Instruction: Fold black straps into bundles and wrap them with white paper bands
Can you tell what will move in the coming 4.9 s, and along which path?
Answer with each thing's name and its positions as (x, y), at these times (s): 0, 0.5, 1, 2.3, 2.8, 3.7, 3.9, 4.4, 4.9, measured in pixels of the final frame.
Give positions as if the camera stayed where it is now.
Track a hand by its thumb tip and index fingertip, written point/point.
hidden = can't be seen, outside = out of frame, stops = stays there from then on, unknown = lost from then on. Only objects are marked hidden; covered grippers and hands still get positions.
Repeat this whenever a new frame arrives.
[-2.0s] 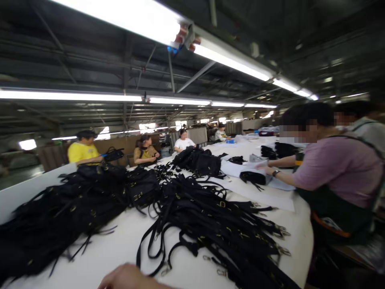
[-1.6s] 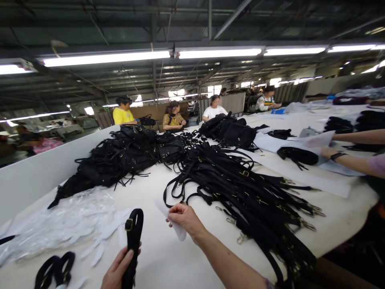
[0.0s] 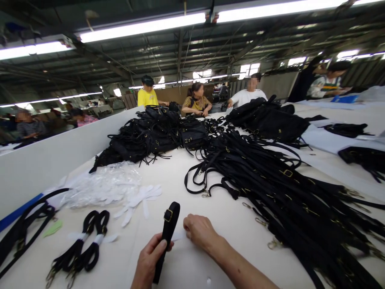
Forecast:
black strap with metal clasps: (166, 239) (164, 240) (159, 242) (176, 242) (169, 243) (167, 240) stops
white paper band: (180, 235) (179, 237) (173, 238) (197, 256) (169, 243) (167, 238) stops
left hand: (166, 237)/(168, 235) (163, 241)/(167, 237) (159, 242)/(161, 238) (173, 248)/(178, 240) (162, 249)/(168, 237) (166, 246)/(165, 236) (165, 245)/(166, 238) (164, 244)/(163, 233) (164, 244)/(162, 232)
right hand: (190, 230)/(185, 229) (190, 232)/(185, 233) (185, 236)/(181, 236) (183, 244)/(178, 248) (183, 258)/(177, 256) (171, 236)/(166, 238) (170, 232)/(165, 232) (172, 236)/(168, 237) (171, 235)/(169, 238)

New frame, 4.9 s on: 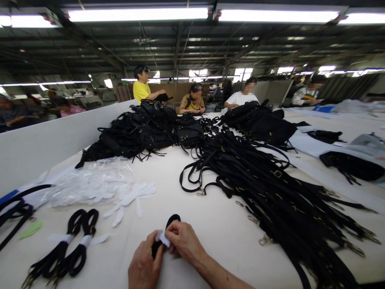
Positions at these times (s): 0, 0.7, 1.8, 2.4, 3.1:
black strap with metal clasps: (163, 237) (163, 237) (161, 240) (157, 245) (156, 247)
right hand: (168, 235)/(165, 238) (167, 235)/(164, 240) (165, 236)/(158, 220) (160, 233)/(156, 235) (166, 234)/(163, 233)

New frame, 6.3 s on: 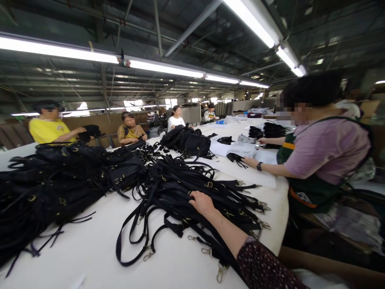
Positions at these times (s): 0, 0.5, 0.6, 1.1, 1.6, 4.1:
black strap with metal clasps: (191, 201) (174, 223) (163, 257) outside outside outside
right hand: (187, 200)/(188, 196) (180, 232)/(174, 235) (173, 264)/(164, 267) (181, 285)/outside outside (176, 249)/(172, 250)

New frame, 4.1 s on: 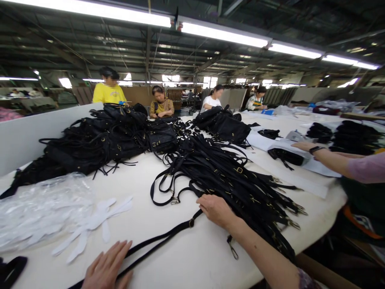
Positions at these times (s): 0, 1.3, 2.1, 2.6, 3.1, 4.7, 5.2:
black strap with metal clasps: (159, 239) (152, 260) (136, 279) (139, 278) (135, 278) (140, 255) (145, 252)
left hand: (124, 267)/(129, 243) outside/(120, 261) (132, 281)/(139, 274) (132, 280)/(141, 282) (128, 282)/(136, 280) (106, 278)/(117, 266) (119, 267)/(126, 260)
right hand: (202, 207)/(198, 206) (208, 206)/(202, 196) (164, 256)/(147, 256) (158, 252)/(150, 249) (170, 254)/(163, 240) (184, 231)/(181, 228) unknown

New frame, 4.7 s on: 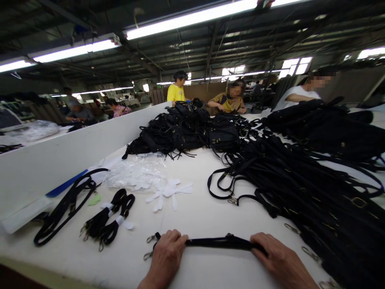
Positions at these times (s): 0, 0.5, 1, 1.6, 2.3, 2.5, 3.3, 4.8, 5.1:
black strap with metal clasps: (208, 242) (212, 242) (213, 249) (204, 246) (183, 245) (186, 243) (170, 246) hidden (182, 220)
white paper band: hidden hidden hidden hidden hidden hidden hidden (174, 181) (192, 214)
left hand: (182, 243)/(189, 239) (191, 241)/(195, 238) (194, 242)/(199, 239) (193, 239)/(198, 238) (180, 263)/(183, 236) (176, 251)/(180, 237) (161, 243)/(160, 219) unknown

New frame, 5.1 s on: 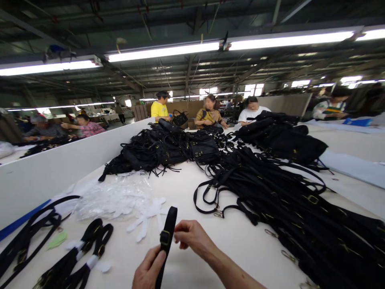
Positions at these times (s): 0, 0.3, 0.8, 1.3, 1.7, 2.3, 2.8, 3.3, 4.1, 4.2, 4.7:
black strap with metal clasps: (165, 245) (173, 255) (181, 265) (177, 269) (181, 270) (177, 261) (177, 262) (176, 263) (175, 265) (175, 265) (176, 268)
white paper band: (176, 235) (200, 267) (177, 259) (186, 283) (180, 271) (177, 262) (176, 265) (174, 264) (175, 265) (175, 265) (177, 267)
left hand: (164, 249)/(166, 246) (172, 256)/(166, 244) (182, 268)/(182, 265) (171, 276)/(173, 265) (172, 279)/(179, 266) (173, 269)/(173, 256) (172, 268)/(171, 255) (172, 269)/(170, 256) (172, 271)/(169, 256) (172, 272)/(170, 256) (172, 275)/(170, 261)
right hand: (176, 235)/(173, 234) (178, 251)/(174, 248) (184, 265)/(179, 259) outside/(186, 288) (189, 286)/(179, 286) (182, 267)/(176, 251) (180, 270)/(174, 255) (180, 269)/(176, 263) (177, 268)/(174, 262) (178, 269)/(175, 263) (180, 267)/(179, 269)

